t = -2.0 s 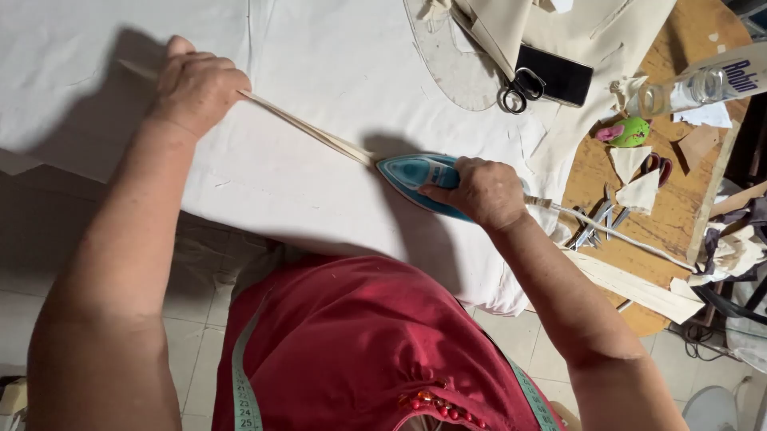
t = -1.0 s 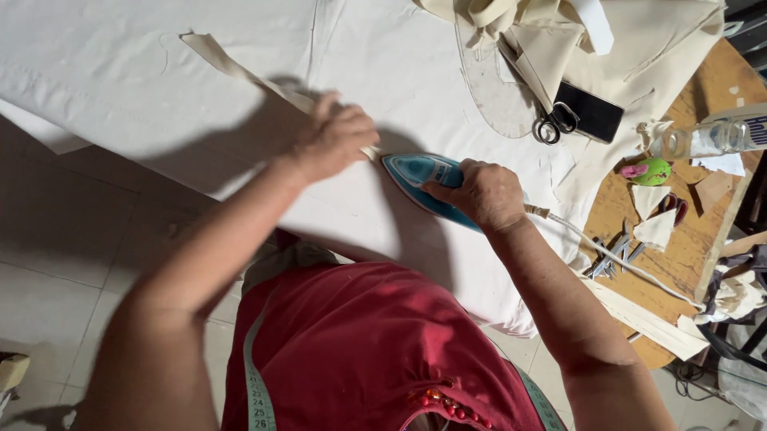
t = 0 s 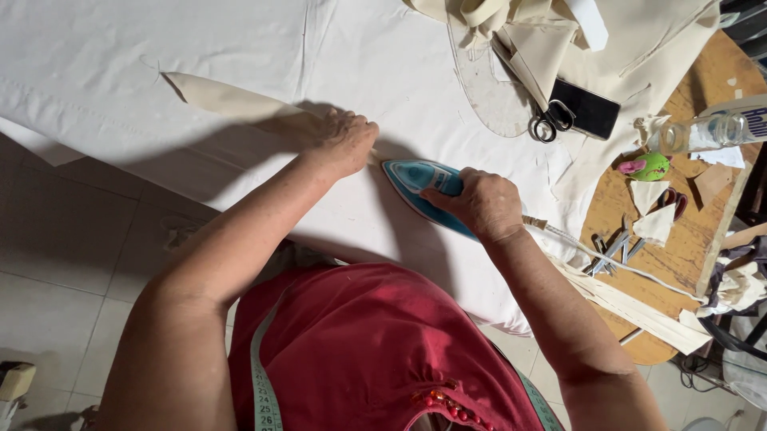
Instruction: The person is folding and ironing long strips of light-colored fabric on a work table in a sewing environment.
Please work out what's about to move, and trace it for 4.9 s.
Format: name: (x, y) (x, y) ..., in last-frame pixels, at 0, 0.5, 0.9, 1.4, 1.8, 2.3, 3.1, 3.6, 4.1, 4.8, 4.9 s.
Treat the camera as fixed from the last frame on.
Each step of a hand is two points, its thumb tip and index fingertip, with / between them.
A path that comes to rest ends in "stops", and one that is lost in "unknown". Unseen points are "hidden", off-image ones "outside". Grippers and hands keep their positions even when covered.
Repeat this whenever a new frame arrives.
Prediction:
blue and white steam iron: (439, 195) (433, 196) (471, 212) (447, 196) (443, 196) (448, 188) (432, 186) (403, 173) (388, 167) (381, 159) (383, 157)
long cream fabric strip: (374, 158) (379, 164) (396, 175) (387, 165) (378, 169) (383, 165) (363, 152) (337, 140) (328, 132) (323, 125) (413, 198)
left hand: (363, 143)/(364, 146) (369, 148)/(369, 143) (369, 153)/(368, 154) (372, 160)/(372, 147) (380, 157)/(373, 148) (374, 159)/(367, 153) (327, 143)/(322, 124) (247, 102)/(251, 99) (188, 60)/(187, 57) (197, 28)/(154, 12) (244, 47)/(183, 2)
right hand: (428, 196)/(461, 191) (422, 203)/(457, 195) (461, 213)/(494, 214) (438, 199)/(469, 194) (434, 199)/(465, 193) (439, 192)/(472, 185) (422, 187)/(455, 182) (390, 172)/(432, 167) (373, 163)/(418, 160) (367, 160)/(412, 153) (369, 159)/(414, 153)

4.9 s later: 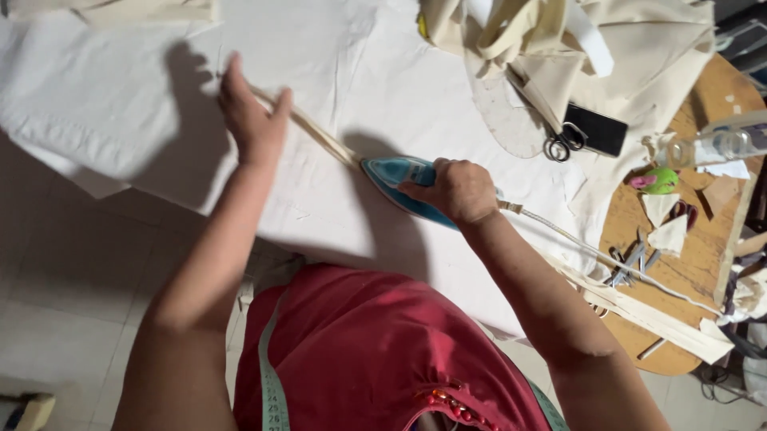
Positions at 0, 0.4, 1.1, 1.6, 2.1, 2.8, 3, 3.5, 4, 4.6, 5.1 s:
blue and white steam iron: (415, 187) (439, 178) (534, 179) (527, 181) stops
white braided iron power cord: (614, 262) (614, 262) (614, 262) (614, 262) (707, 248) (743, 277) (700, 289) (641, 335) outside outside (658, 232)
left hand: (285, 92)/(235, 57) (366, 177)/(368, 171) (461, 258)/(464, 255) (488, 273)/(495, 271) (587, 291)/(585, 294) (680, 392)/outside (643, 411)/(690, 422) outside (682, 427)/(668, 407) (627, 324)/(616, 309) (603, 303)/(596, 291)
right hand: (402, 189)/(443, 182) (430, 163)/(457, 170) (543, 211)/(546, 192) (725, 294)/(744, 287) (725, 310)/(721, 309) (714, 394)/(710, 395) (683, 427)/(672, 430) (581, 407)/(572, 392) outside outside (695, 184)/(687, 176)

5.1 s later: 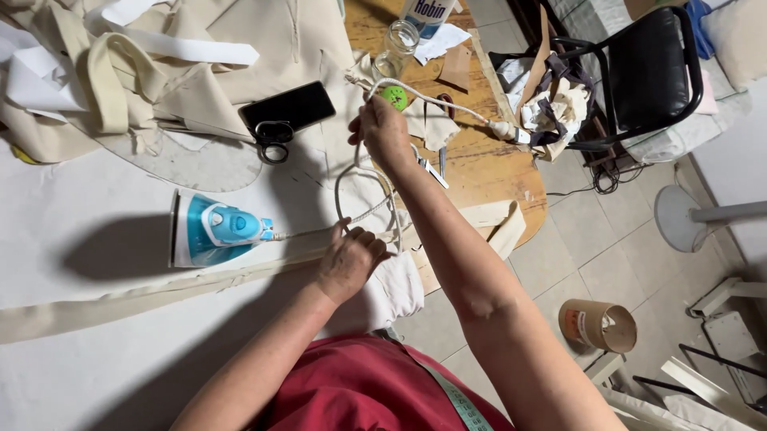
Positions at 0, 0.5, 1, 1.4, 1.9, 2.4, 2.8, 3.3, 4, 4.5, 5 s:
blue and white steam iron: (216, 230) (216, 230) (216, 230) (216, 230) (216, 230) (216, 230) (216, 230) (216, 230) (216, 230) (216, 230) (330, 291)
long cream fabric strip: (234, 278) (234, 278) (234, 278) (276, 235) (341, 236) (335, 249) (331, 261) (319, 258) (334, 255) (348, 244) (325, 256)
white braided iron power cord: (366, 175) (345, 148) (365, 179) stops
left hand: (391, 258)/(378, 253) (334, 172)/(315, 157) (344, 327)/(356, 301) (109, 321)/(109, 309) (143, 317)/(147, 318) (144, 323)/(144, 332) (149, 345)/(149, 356) (152, 340)/(153, 351) (291, 329)/(285, 307) (293, 326)/(287, 308) (289, 324)/(281, 315)
right hand: (363, 109)/(357, 104) (367, 142)/(376, 109) (394, 216)/(390, 203) (260, 277)/(258, 267) (368, 258)/(366, 251) (305, 282)/(298, 272) (302, 298)/(295, 295) (299, 300)/(295, 299) (323, 298)/(310, 294) (252, 265)/(257, 223) (321, 305)/(343, 269)

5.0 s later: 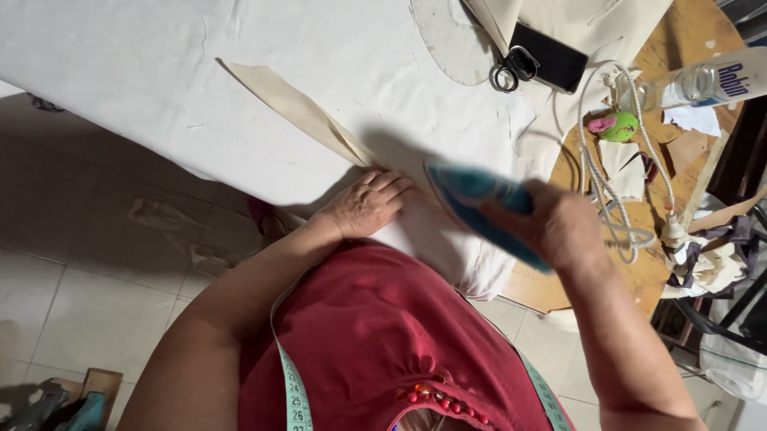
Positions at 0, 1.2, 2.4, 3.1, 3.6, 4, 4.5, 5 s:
blue and white steam iron: (491, 213) (451, 212) (441, 210) (451, 213) (437, 203) (458, 212) (432, 199) (466, 93)
long cream fabric strip: (413, 194) (383, 171) (373, 168) (382, 171) (368, 161) (387, 170) (372, 165) (431, 192)
left hand: (407, 210)/(408, 198) (371, 160)/(364, 163) (363, 162)/(354, 156) (359, 162)/(365, 158) (360, 163)/(361, 160) (372, 154)/(370, 152) (364, 158)/(364, 158) (373, 153)/(367, 155)
right hand: (482, 215)/(514, 207) (440, 209)/(469, 205) (431, 209)/(462, 205) (446, 221)/(473, 209) (427, 204)/(455, 199) (450, 214)/(477, 208) (426, 200)/(452, 193) (465, 98)/(484, 99)

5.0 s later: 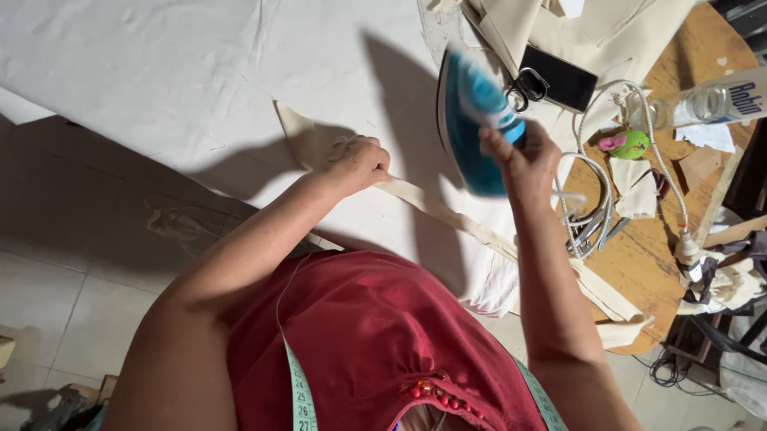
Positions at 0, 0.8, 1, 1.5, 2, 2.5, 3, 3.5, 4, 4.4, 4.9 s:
blue and white steam iron: (479, 120) (515, 149) stops
long cream fabric strip: (443, 212) (445, 219) (409, 200) (415, 218) (405, 212) (402, 206) (399, 205) (427, 217) (437, 216) (430, 209) (454, 230)
left hand: (388, 174)/(382, 175) (392, 181)/(388, 182) (390, 184)/(386, 183) (378, 181)/(374, 183) (373, 174)/(377, 177) (383, 193)/(385, 184) (391, 197)/(387, 196) (390, 191)/(385, 185) (385, 175)/(379, 171) (382, 169)/(367, 159) (386, 171)/(368, 159)
right hand: (478, 125)/(496, 125) (462, 212)/(480, 206) (407, 210)/(416, 190) (414, 213)/(417, 200) (410, 208)/(408, 200) (400, 206)/(404, 198) (405, 201)/(406, 201) (440, 230)/(444, 220) (453, 222)/(467, 215) (446, 216)/(443, 210) (398, 230)/(403, 196)

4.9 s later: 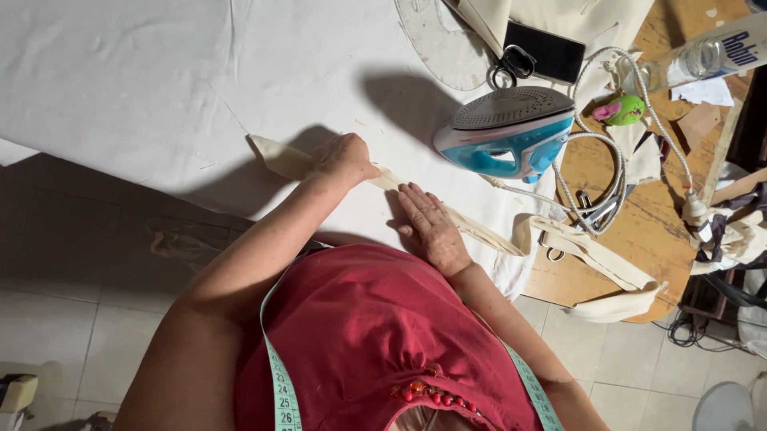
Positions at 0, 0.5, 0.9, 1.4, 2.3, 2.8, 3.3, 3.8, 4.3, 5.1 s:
blue and white steam iron: (507, 133) (506, 135) (451, 212) (431, 203) (408, 197) (383, 191) (372, 187) (357, 182) (380, 186) (381, 189)
long cream fabric strip: (455, 220) (446, 213) (384, 178) (367, 176) (336, 167) (308, 157) (296, 146) (295, 148) (311, 154) (302, 156)
left hand: (380, 169)/(360, 159) (376, 172)/(361, 164) (369, 174)/(358, 172) (368, 172)/(361, 175) (312, 179)/(318, 165) (214, 121)/(204, 101) (202, 106)/(197, 95) (290, 134)/(288, 148) (287, 132)/(283, 134) (287, 138)/(282, 150)
right hand: (398, 228)/(399, 193) (485, 163)/(504, 148) (451, 221)/(483, 214) (424, 202)/(459, 198) (404, 200)/(440, 194) (377, 190)/(420, 181) (366, 184)/(410, 179) (354, 181)/(390, 172) (375, 187)/(410, 179) (383, 197)/(413, 186)

